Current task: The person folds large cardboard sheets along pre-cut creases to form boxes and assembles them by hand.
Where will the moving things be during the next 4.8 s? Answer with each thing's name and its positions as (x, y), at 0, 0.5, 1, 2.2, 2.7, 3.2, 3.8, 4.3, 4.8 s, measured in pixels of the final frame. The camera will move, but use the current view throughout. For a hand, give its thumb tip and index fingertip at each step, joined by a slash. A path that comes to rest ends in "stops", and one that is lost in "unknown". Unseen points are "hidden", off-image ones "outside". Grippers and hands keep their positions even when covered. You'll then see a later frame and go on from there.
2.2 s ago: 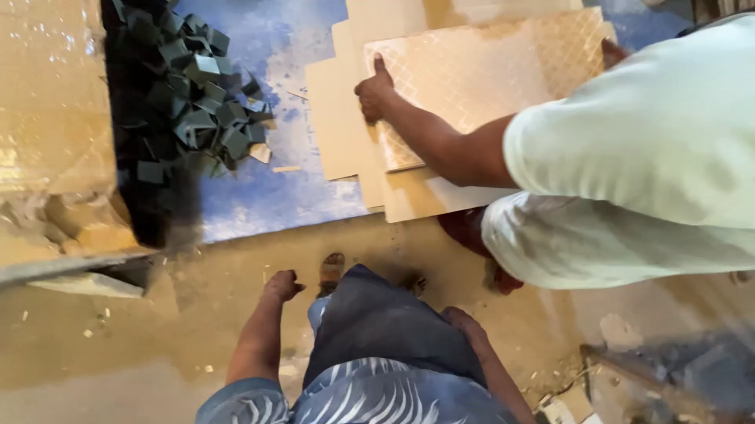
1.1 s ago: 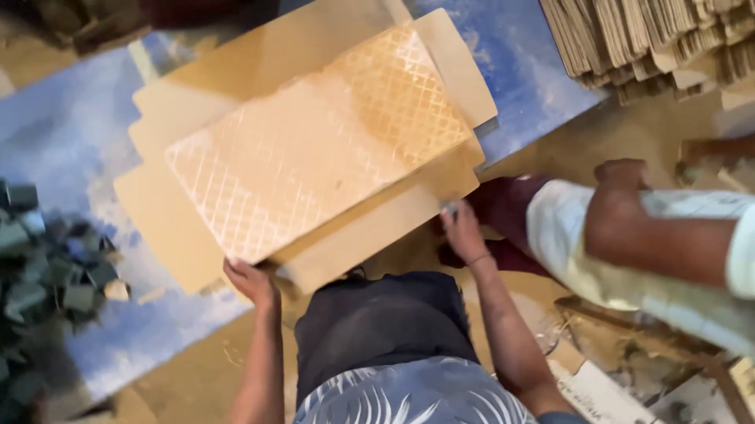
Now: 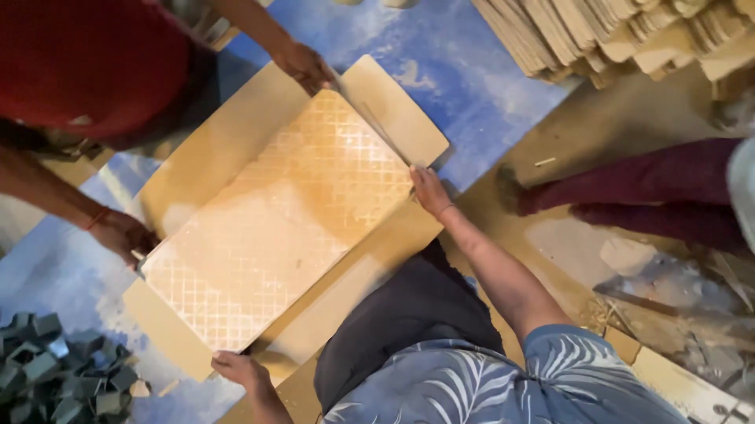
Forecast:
die-cut cardboard box sheet: (283, 221) (283, 221) (283, 221) (284, 232) (293, 224) (303, 217) (298, 211) (308, 226) (319, 228)
left hand: (213, 353)/(222, 349) (218, 363)/(229, 353) (211, 362)/(223, 356) (238, 363)/(205, 383) (289, 347)/(245, 343) (280, 351)/(245, 347) (313, 348)/(284, 357) (314, 262)/(290, 306) (324, 259)/(300, 296)
right hand: (412, 174)/(409, 171) (397, 157)/(391, 148) (400, 161)/(403, 163) (425, 171)/(434, 166) (445, 168)/(430, 141) (446, 172)/(415, 151) (426, 189)/(402, 171) (447, 159)/(419, 141) outside

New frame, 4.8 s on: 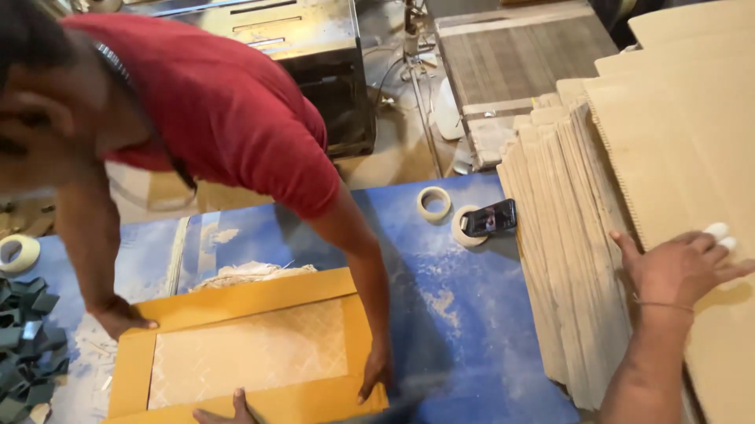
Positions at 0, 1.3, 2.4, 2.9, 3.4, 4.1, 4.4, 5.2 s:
die-cut cardboard box sheet: (250, 353) (132, 82) (132, 82) (132, 82) (132, 82) hidden hidden hidden
die-cut cardboard box sheet: (690, 177) (299, 292) (216, 343) (228, 317) (204, 362) (163, 405) (157, 423) (157, 423)
left hand: (239, 382)/(194, 403) outside (236, 411)/(245, 371) (246, 262)/(236, 243) (232, 370)/(234, 335) outside outside outside
right hand: (617, 231)/(710, 234) outside/(287, 413) unknown

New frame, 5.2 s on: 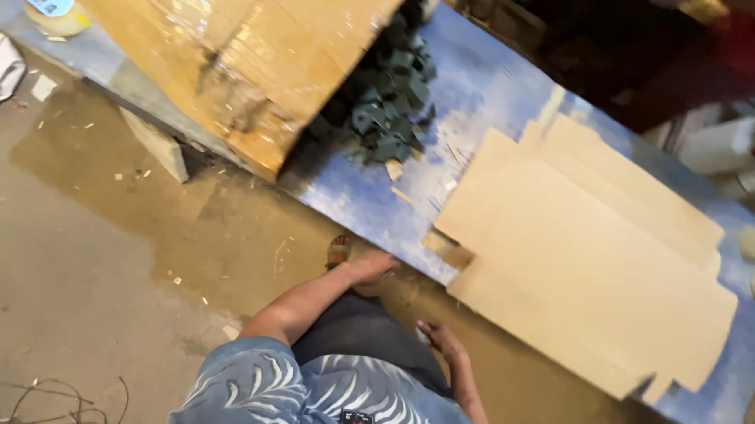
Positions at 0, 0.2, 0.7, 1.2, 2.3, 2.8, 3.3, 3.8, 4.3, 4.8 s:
small dark green corner protectors: hidden hidden hidden (409, 186) (423, 318) (406, 342) (390, 321) (376, 321) (337, 311) (333, 328)
left hand: (393, 276)/(393, 271) (407, 212)/(411, 204) (392, 175)/(388, 171) (402, 194)/(414, 181) (427, 301)/(440, 308) (406, 327)/(410, 342) (380, 297)/(390, 315) (376, 295)/(379, 306) (338, 292)/(343, 302) (328, 325)/(337, 318)
right hand: (418, 323)/(420, 327) (391, 280)/(396, 279) (386, 268)/(389, 256) (399, 243)/(400, 230) (418, 313)/(418, 305) (412, 342)/(412, 337) (404, 333)/(408, 327) (391, 322)/(388, 316) (342, 313)/(339, 307) (317, 331)/(338, 310)

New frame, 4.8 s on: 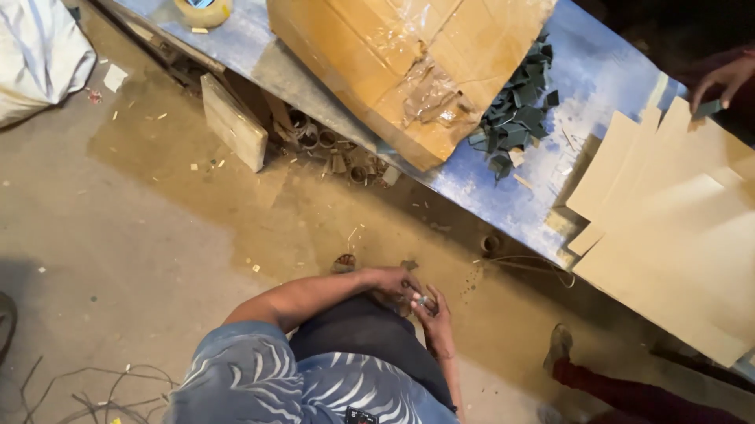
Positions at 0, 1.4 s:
small dark green corner protectors: (422, 302) (434, 312)
left hand: (416, 299)/(420, 292) (443, 309)/(443, 301)
right hand: (413, 304)/(427, 284) (440, 311)/(437, 298)

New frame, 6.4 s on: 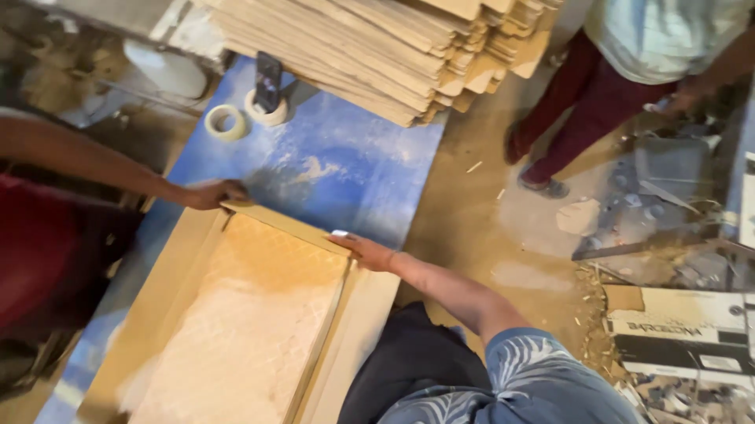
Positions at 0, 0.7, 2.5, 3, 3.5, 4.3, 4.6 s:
die-cut cardboard box sheet: (242, 330) (249, 342) outside stops
die-cut cardboard box sheet: hidden hidden outside outside (164, 278) (213, 289) (220, 306)
right hand: (349, 256)/(326, 235) (366, 243)/(334, 232) outside outside (355, 306)/(329, 304) (317, 315)/(339, 327) (336, 334)/(354, 334)

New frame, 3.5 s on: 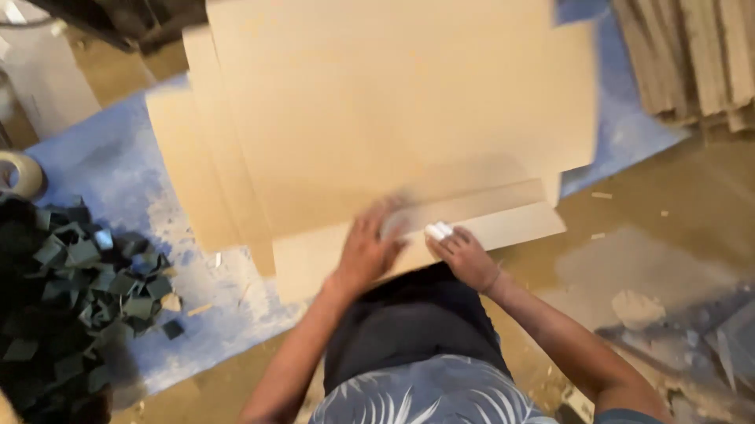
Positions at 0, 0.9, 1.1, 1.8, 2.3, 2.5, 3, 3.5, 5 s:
die-cut cardboard box sheet: (377, 124) (368, 147) (358, 163) (361, 176) (364, 196) (355, 184) (369, 165) stops
left hand: (405, 244)/(404, 219) (366, 242)/(361, 214) (313, 143)/(296, 118) (324, 184)/(324, 162) (323, 226)/(313, 192) (330, 266)/(334, 243) (366, 333)/(372, 320) (360, 353)/(374, 351) (221, 265)/(225, 255)
right hand: (447, 252)/(430, 233) (400, 225)/(399, 243) (392, 245)/(397, 254) (383, 227)/(384, 242) (372, 253)/(368, 255) (375, 281)/(381, 277) (415, 344)/(419, 347) (404, 380)/(408, 386) (342, 322)/(350, 319)

